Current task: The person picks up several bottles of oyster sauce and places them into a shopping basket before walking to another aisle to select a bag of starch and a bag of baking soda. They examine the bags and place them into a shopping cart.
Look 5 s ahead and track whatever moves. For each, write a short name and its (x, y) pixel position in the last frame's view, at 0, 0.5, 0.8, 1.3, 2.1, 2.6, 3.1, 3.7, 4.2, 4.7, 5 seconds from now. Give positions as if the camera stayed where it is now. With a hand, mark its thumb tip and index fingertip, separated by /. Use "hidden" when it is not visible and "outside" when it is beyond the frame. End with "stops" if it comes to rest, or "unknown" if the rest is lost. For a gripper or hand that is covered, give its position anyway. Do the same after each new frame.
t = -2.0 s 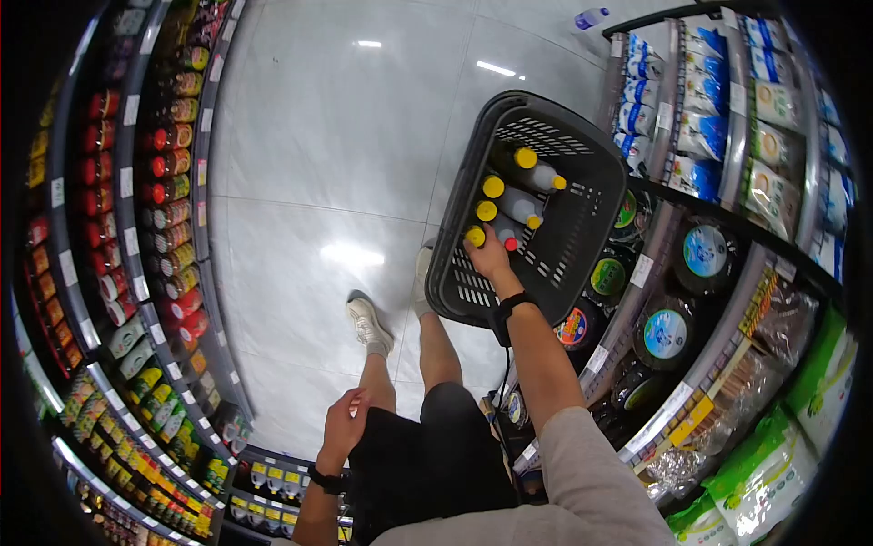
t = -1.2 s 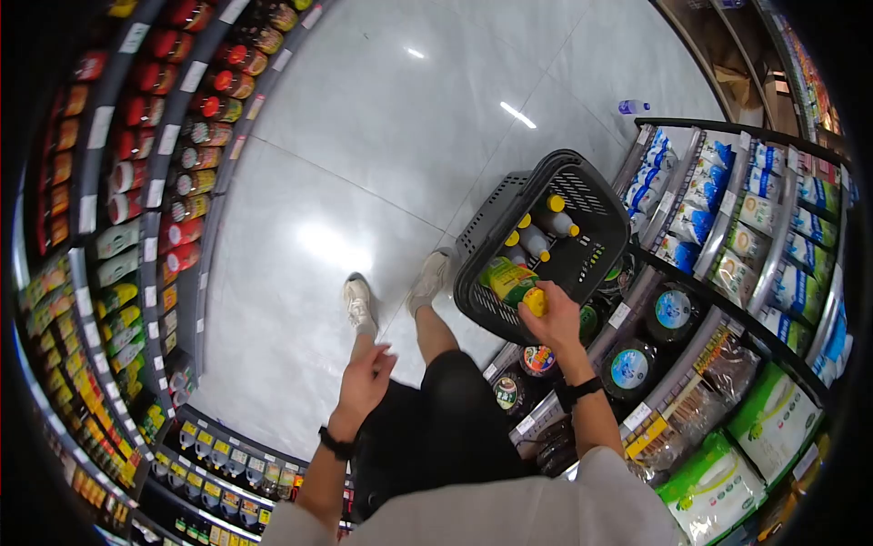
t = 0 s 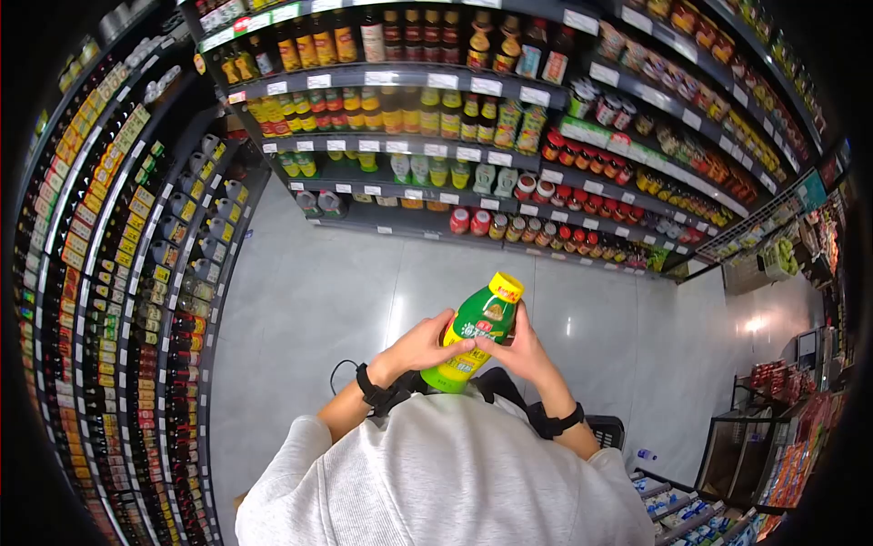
black plastic shopping basket: (597, 433) (597, 433) (597, 433) (597, 433) (597, 433) (597, 433) (597, 433) (597, 433) (597, 433) (558, 445) (551, 438)
green and yellow oyster sauce bottle with light green base: (472, 334) (367, 293) (355, 270) (348, 224) (353, 199) (360, 183) (362, 175) stops
left hand: (473, 343)/(462, 329) (333, 282)/(337, 277) (326, 254)/(328, 252) (337, 204)/(335, 196) (330, 193)/(332, 178) (341, 176)/(342, 163) (347, 165)/(347, 160) (350, 180)/(347, 178) (347, 311)/(340, 310) (458, 341)/(456, 344) (448, 338)/(446, 344)
right hand: (480, 339)/(503, 296) (344, 273)/(366, 244) (328, 242)/(348, 221) (338, 191)/(354, 182) (340, 194)/(342, 176) (351, 177)/(350, 161) (352, 166)/(358, 156) (415, 288)/(424, 290) (498, 391)/(514, 390) (524, 429)/(544, 436) (518, 424)/(529, 427)

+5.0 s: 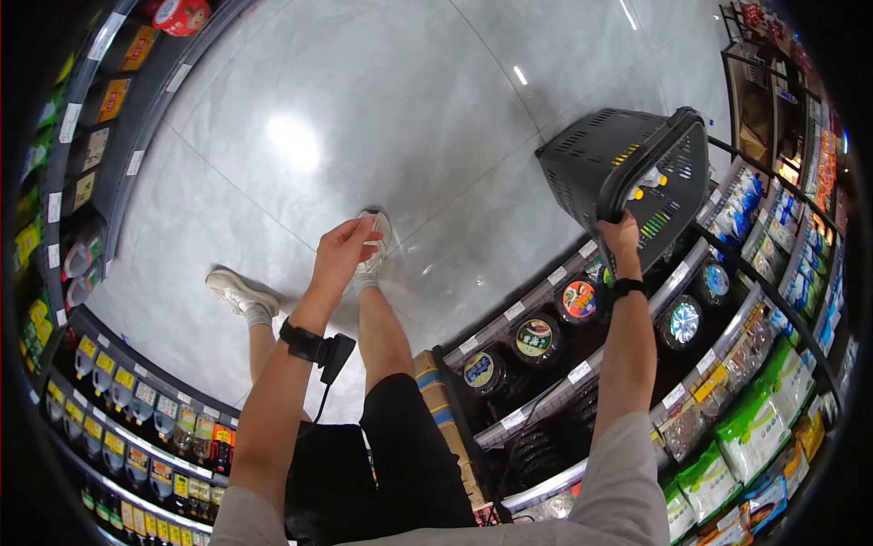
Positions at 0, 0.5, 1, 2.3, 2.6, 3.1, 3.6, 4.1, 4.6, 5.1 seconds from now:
black plastic shopping basket: (630, 182) (575, 198) (481, 220) (238, 213) (196, 238) (184, 248) (197, 241) (202, 236) stops
green and yellow oyster sauce bottle with dark green base: hidden hidden (462, 183) (462, 183) (294, 183) (254, 204) (220, 245) (117, 379) (102, 437) (82, 368)
left hand: (370, 221)/(376, 221) (326, 261)/(341, 258) (275, 310)/(294, 302) (156, 289)/(146, 262) (123, 280)/(116, 262) (114, 281)/(103, 260) (123, 279)/(113, 263) (110, 409)/(85, 368) (98, 419)/(124, 449) (89, 377)/(84, 356)
right hand: (601, 220)/(615, 208) (507, 255)/(530, 241) (365, 262)/(394, 240) (170, 224)/(171, 206) (267, 204)/(281, 172) (229, 229)/(248, 204) (177, 290)/(182, 257) (83, 395)/(86, 376) (106, 430)/(97, 393) (71, 358)/(72, 333)

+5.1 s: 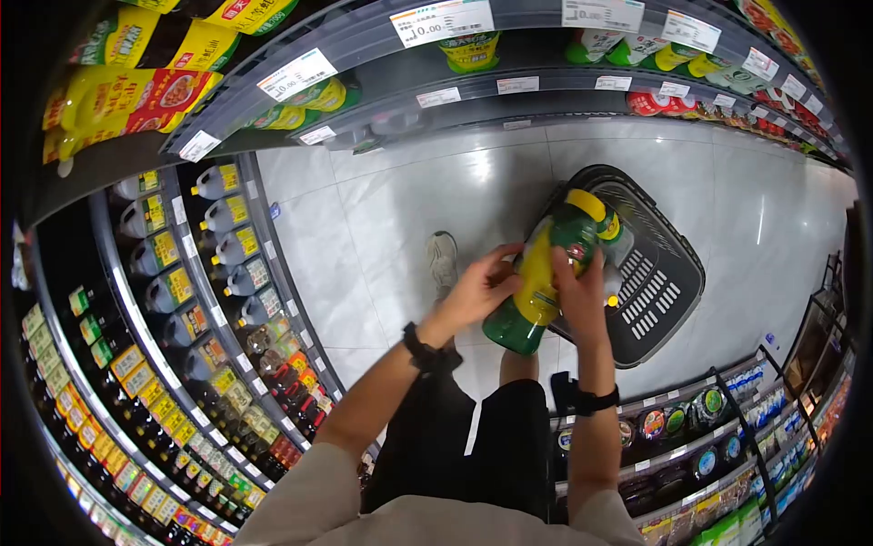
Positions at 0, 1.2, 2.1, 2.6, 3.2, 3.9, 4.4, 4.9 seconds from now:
green and yellow oyster sauce bottle with dark green base: (546, 273) (360, 86) (376, 67) stops
green and yellow oyster sauce bottle with dark green base: (606, 222) (606, 222) (606, 222) (608, 219) (605, 220) (623, 278) (524, 203) (518, 134)
left hand: (514, 280)/(522, 256) (372, 73)/(368, 72) (482, 201)/(474, 185) (562, 242)/(570, 224) (553, 241)/(567, 227) (589, 300)/(602, 244) (512, 225)/(506, 193) (506, 166)/(491, 115)
right hand: (554, 255)/(569, 240) (339, 91)/(383, 48) (598, 207)/(600, 206) (591, 234)/(591, 210) (598, 231)/(598, 215) (642, 302)/(671, 281) (553, 234)/(578, 199) (504, 188)/(551, 147)

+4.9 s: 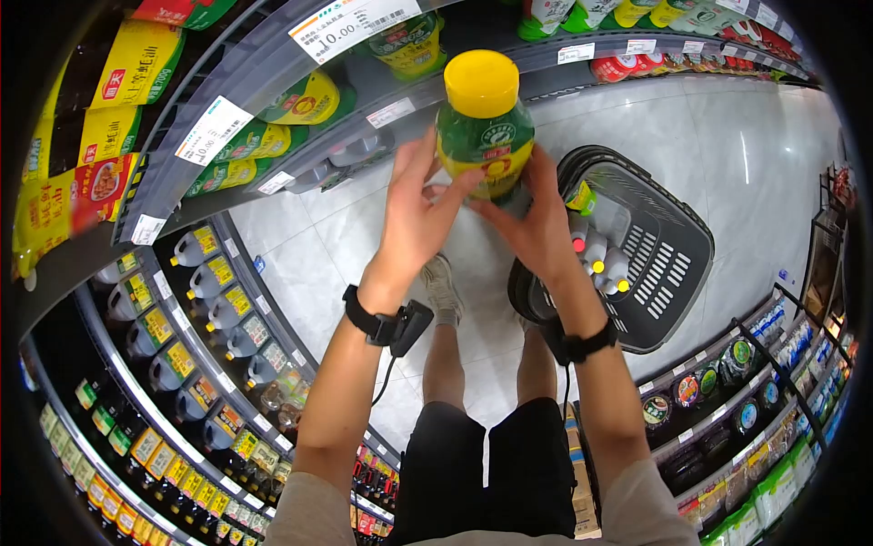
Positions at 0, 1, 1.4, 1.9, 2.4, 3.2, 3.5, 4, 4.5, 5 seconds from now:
green and yellow oyster sauce bottle with dark green base: (484, 134) (495, 24) stops
left hand: (478, 176)/(446, 120) (492, 34)/(467, 9) (509, 28)/(483, 4) (524, 88)/(517, 98) (588, 263)/(584, 221) (604, 278)/(609, 248) (611, 282)/(610, 253) (537, 96)/(537, 101) (584, 115)/(568, 114) (636, 136)/(626, 138)
right hand: (481, 202)/(526, 141) (484, 44)/(507, 3) (486, 35)/(510, 10) (489, 48)/(532, 36) (535, 86)/(558, 75) (571, 128)/(583, 116) (653, 113)/(644, 113) (509, 301)/(495, 306) (534, 287)/(518, 306) (564, 292)/(558, 303)

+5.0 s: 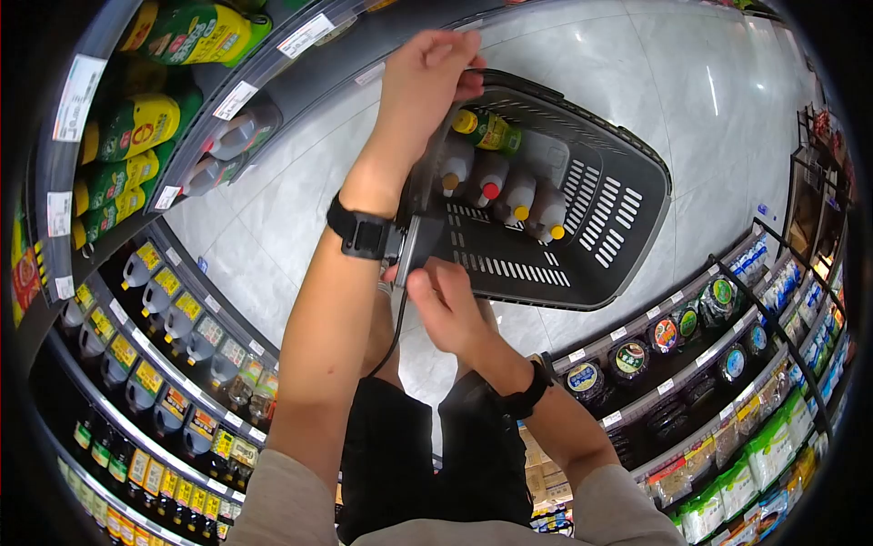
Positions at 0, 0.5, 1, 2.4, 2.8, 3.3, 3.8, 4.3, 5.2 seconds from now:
green and yellow oyster sauce bottle with light green base: (488, 131) (488, 131) (486, 130) (380, 204) (336, 270) (256, 256) (191, 187) (165, 159) (178, 88)
left hand: (476, 37)/(476, 45) (530, 128)/(513, 122) (495, 131)/(467, 110) (327, 151)/(315, 123) (243, 244)/(295, 204) (198, 252)/(192, 236) (169, 199)/(129, 186) (152, 193)/(102, 173) (134, 79)/(123, 71)
right hand: (399, 272)/(408, 282) (554, 154)/(535, 171) (693, 144)/(682, 166) (393, 217)/(401, 207) (351, 259)/(328, 288) (249, 240)/(256, 262) (199, 130)/(210, 109) (233, 96)/(218, 66) (337, 163)/(328, 136)

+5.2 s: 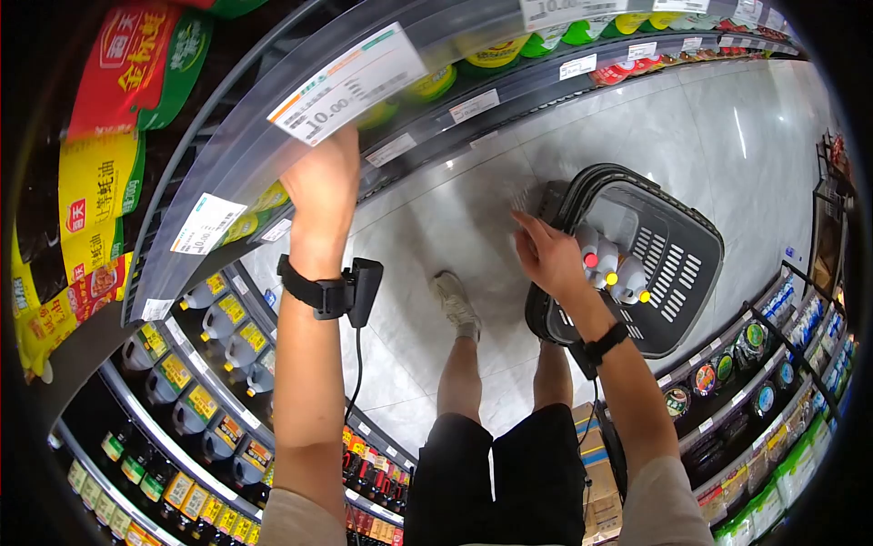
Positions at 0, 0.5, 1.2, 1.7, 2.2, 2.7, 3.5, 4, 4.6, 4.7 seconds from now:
green and yellow oyster sauce bottle with light green base: (362, 123) (355, 101) stops
dark sauce jug with orange-yellow cap: (572, 234) (572, 234) (565, 231) (570, 230) (597, 269) (633, 371) (464, 279) (430, 197) (428, 146) (417, 149)
left hand: (343, 96)/(322, 78) (522, 239)/(519, 208) (562, 289)/(571, 267) (559, 293)/(570, 267) (562, 297)/(571, 270) (598, 391)/(630, 340) (479, 303)/(437, 270) (441, 216)/(415, 188) (428, 166)/(415, 137) (422, 169)/(406, 144)
right hand: (521, 237)/(518, 213) (586, 255)/(597, 254) (552, 254)/(553, 251) (559, 242)/(554, 242) (598, 284)/(593, 286) (617, 423)/(650, 389) (508, 339)/(521, 298) (541, 315)/(552, 281) (532, 304)/(532, 273) (533, 302)/(534, 271)

